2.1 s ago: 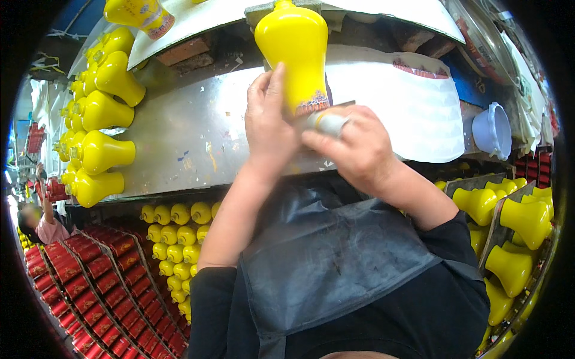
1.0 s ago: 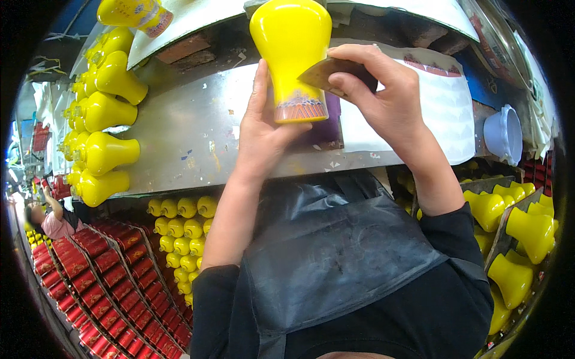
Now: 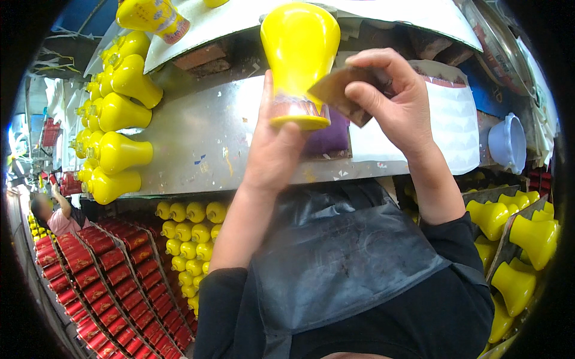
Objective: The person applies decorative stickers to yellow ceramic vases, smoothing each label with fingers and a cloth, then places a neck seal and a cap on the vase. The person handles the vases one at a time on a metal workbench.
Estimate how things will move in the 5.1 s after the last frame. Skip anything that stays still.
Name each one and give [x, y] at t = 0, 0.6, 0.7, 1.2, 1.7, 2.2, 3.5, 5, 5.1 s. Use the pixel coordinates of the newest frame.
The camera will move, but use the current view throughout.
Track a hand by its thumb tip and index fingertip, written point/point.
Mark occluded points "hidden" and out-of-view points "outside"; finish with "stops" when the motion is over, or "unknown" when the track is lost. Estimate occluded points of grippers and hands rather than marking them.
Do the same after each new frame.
yellow ceramic vase: [300, 59] [307, 60] [307, 61] [311, 60] [309, 61] [303, 65] [294, 69] stops
flat brown scraper: [340, 92] [332, 69] [325, 88] [329, 94] [333, 100] [399, 99] [491, 101] [446, 11] [446, 11]
clear sticker with Chinese characters: hidden hidden hidden hidden hidden outside outside [431, 4] [431, 5]
left hand: [296, 120]/[273, 73] [327, 129]/[279, 71] [328, 126]/[279, 69] [323, 119]/[292, 73] [329, 121]/[291, 73] [315, 118]/[279, 72] [285, 96]/[256, 65] [283, 100]/[265, 70] [283, 99]/[266, 69]
right hand: [347, 89]/[348, 66] [342, 78]/[341, 58] [350, 103]/[336, 89] [329, 140]/[313, 129] [335, 105]/[329, 87] [397, 76]/[391, 74] [499, 75]/[495, 72] [429, 35]/[424, 11] [429, 33]/[424, 11]

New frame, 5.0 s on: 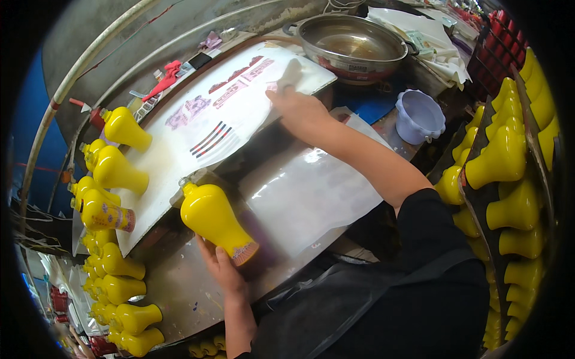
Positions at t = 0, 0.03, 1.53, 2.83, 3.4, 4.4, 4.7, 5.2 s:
yellow ceramic vase: [216, 220] [215, 220] [200, 249] [200, 249] [215, 223] [210, 225] [205, 226] [201, 230]
flat brown scraper: [287, 79] [288, 78] [293, 266] [297, 255] [266, 234] [253, 219] [243, 230] [251, 224]
clear sticker with Chinese characters: [272, 87] [273, 87] [243, 266] [247, 249] [218, 231] [216, 219] [213, 224] [207, 225]
left hand: [219, 247]/[198, 230] [219, 246]/[198, 229] [238, 254]/[233, 254] [208, 256]/[201, 255] [198, 220]/[189, 206] [224, 234]/[196, 217] [234, 229]/[193, 217] [220, 235]/[180, 218]
right hand: [289, 114]/[273, 97] [288, 113]/[273, 96] [240, 250]/[238, 239] [254, 235]/[250, 232] [213, 218]/[215, 209] [213, 194]/[216, 183] [214, 213]/[198, 202] [215, 205]/[198, 192]

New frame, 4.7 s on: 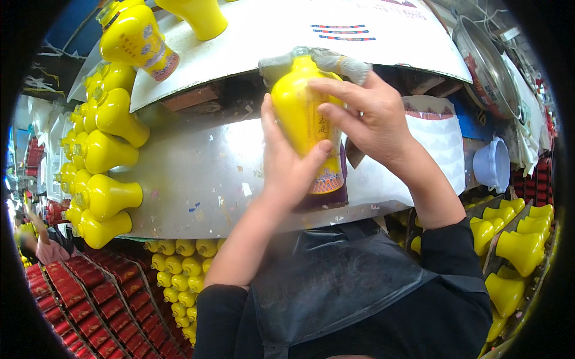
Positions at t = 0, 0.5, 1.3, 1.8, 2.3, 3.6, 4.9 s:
flat brown scraper: [354, 153] [368, 151] [366, 153] [360, 181] [350, 183] [354, 182] [352, 151]
clear sticker with Chinese characters: [322, 121] [321, 118] [315, 115] [314, 114] [312, 111] [314, 114] [316, 122]
left hand: [332, 143]/[266, 98] [319, 141]/[266, 89] [331, 134]/[289, 77] [298, 143]/[272, 106] [313, 144]/[270, 104] [318, 138]/[268, 96] [329, 140]/[276, 88]
right hand: [325, 110]/[313, 83] [333, 100]/[317, 72] [324, 111]/[312, 76] [335, 135]/[344, 86] [325, 138]/[344, 86] [328, 132]/[346, 79] [317, 93]/[331, 73]

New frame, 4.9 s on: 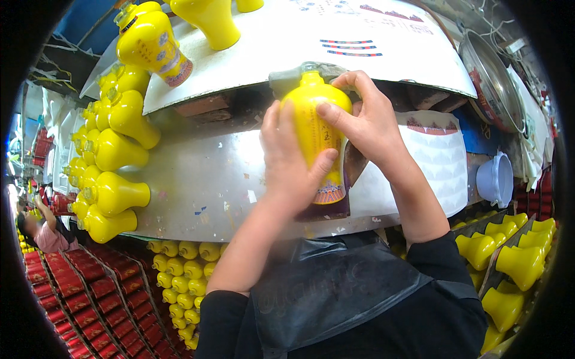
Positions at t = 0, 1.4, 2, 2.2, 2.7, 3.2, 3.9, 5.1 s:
flat brown scraper: [355, 164] [359, 197] [358, 198] [358, 197] [358, 177] [379, 103] [331, 186] [349, 172]
left hand: [333, 153]/[284, 101] [314, 154]/[278, 113] [313, 155]/[277, 113] [314, 155]/[277, 114] [327, 157]/[275, 107] [325, 157]/[277, 109] [287, 150]/[279, 117] [301, 96]/[297, 88]
right hand: [323, 107]/[337, 88] [334, 150]/[348, 101] [333, 152]/[348, 103] [333, 153]/[347, 102] [324, 135]/[335, 86] [379, 76]/[368, 70] [345, 187]/[340, 175] [323, 136]/[317, 93]

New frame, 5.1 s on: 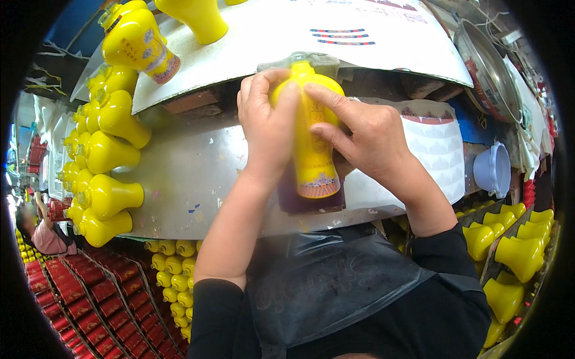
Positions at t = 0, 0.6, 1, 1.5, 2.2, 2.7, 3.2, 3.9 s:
flat brown scraper: [343, 164] [346, 165] [346, 164] [346, 164] [309, 71] [338, 55] [318, 170] [327, 181]
left hand: [291, 87]/[286, 79] [290, 97]/[283, 78] [295, 95]/[281, 76] [295, 99]/[288, 79] [298, 103]/[276, 78] [301, 82]/[286, 72] [267, 82]/[278, 73] [299, 104]/[273, 80]
right hand: [314, 128]/[307, 84] [317, 131]/[311, 83] [318, 128]/[316, 86] [318, 130]/[317, 87] [317, 69]/[303, 46] [341, 66]/[330, 51] [311, 199]/[302, 194] [346, 184]/[344, 182]

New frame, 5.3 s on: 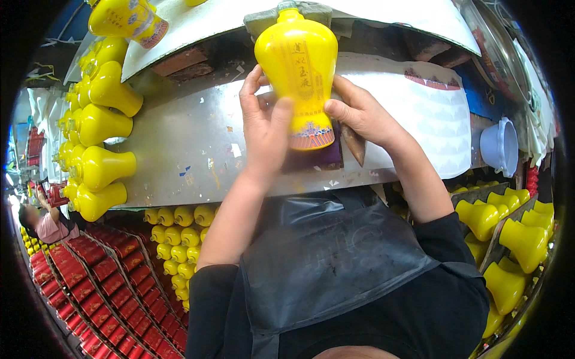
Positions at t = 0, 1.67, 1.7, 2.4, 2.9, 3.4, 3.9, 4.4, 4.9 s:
yellow ceramic vase: [300, 75] [300, 73] [301, 72] [310, 76] [311, 81] [306, 67] [308, 72] stops
flat brown scraper: [353, 142] [320, 99] [318, 96] [315, 12] [305, 12] [307, 81] [307, 149] [343, 83] [321, 22]
clear sticker with Chinese characters: [303, 72] [303, 71] [303, 70] [315, 76] [315, 76] [312, 55] [311, 74] [305, 75] [307, 70]
left hand: [291, 100]/[259, 69] [285, 84]/[254, 60] [284, 84]/[255, 60] [302, 41]/[277, 29] [298, 31]/[283, 27] [268, 22]/[281, 21] [298, 35]/[292, 23] [300, 67]/[256, 26] [323, 90]/[256, 37]
right hand: [323, 102]/[314, 75] [330, 86]/[329, 61] [331, 84]/[333, 59] [318, 9]/outside [313, 9]/outside [318, 121]/[298, 109] [335, 143]/[325, 139] [347, 96]/[354, 77] [326, 17]/[319, 3]

